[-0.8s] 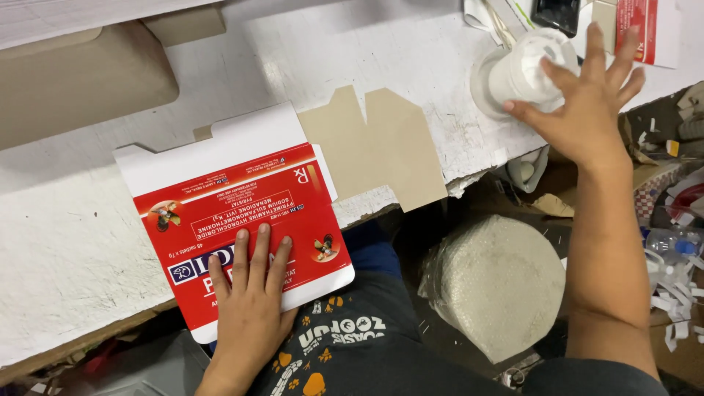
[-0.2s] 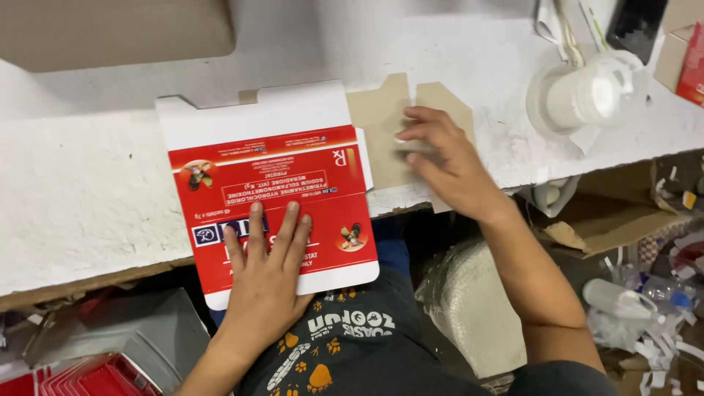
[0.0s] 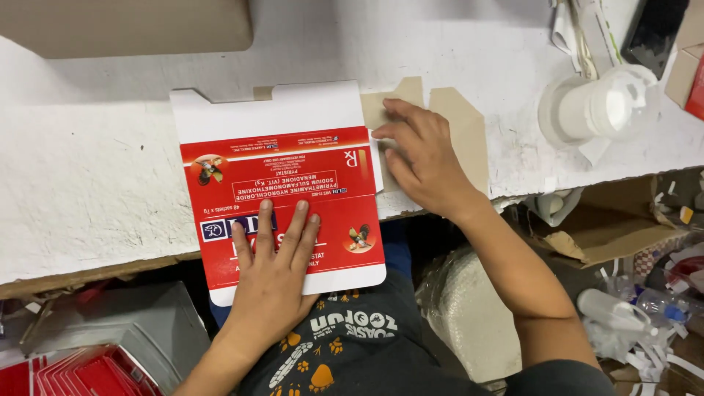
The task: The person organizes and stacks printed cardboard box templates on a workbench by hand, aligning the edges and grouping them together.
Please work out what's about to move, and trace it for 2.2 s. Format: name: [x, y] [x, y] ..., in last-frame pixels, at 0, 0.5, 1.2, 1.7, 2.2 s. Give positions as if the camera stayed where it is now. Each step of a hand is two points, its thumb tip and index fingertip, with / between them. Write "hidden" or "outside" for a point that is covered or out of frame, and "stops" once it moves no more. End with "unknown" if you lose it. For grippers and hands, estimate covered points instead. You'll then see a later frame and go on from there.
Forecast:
left hand: [323, 287]/[312, 216] [323, 295]/[317, 216] [313, 285]/[319, 218] [320, 283]/[317, 223] [265, 223]/[217, 175]
right hand: [393, 156]/[379, 137] [391, 148]/[377, 134] [478, 165]/[495, 103] [474, 170]/[514, 99] [392, 171]/[400, 123]

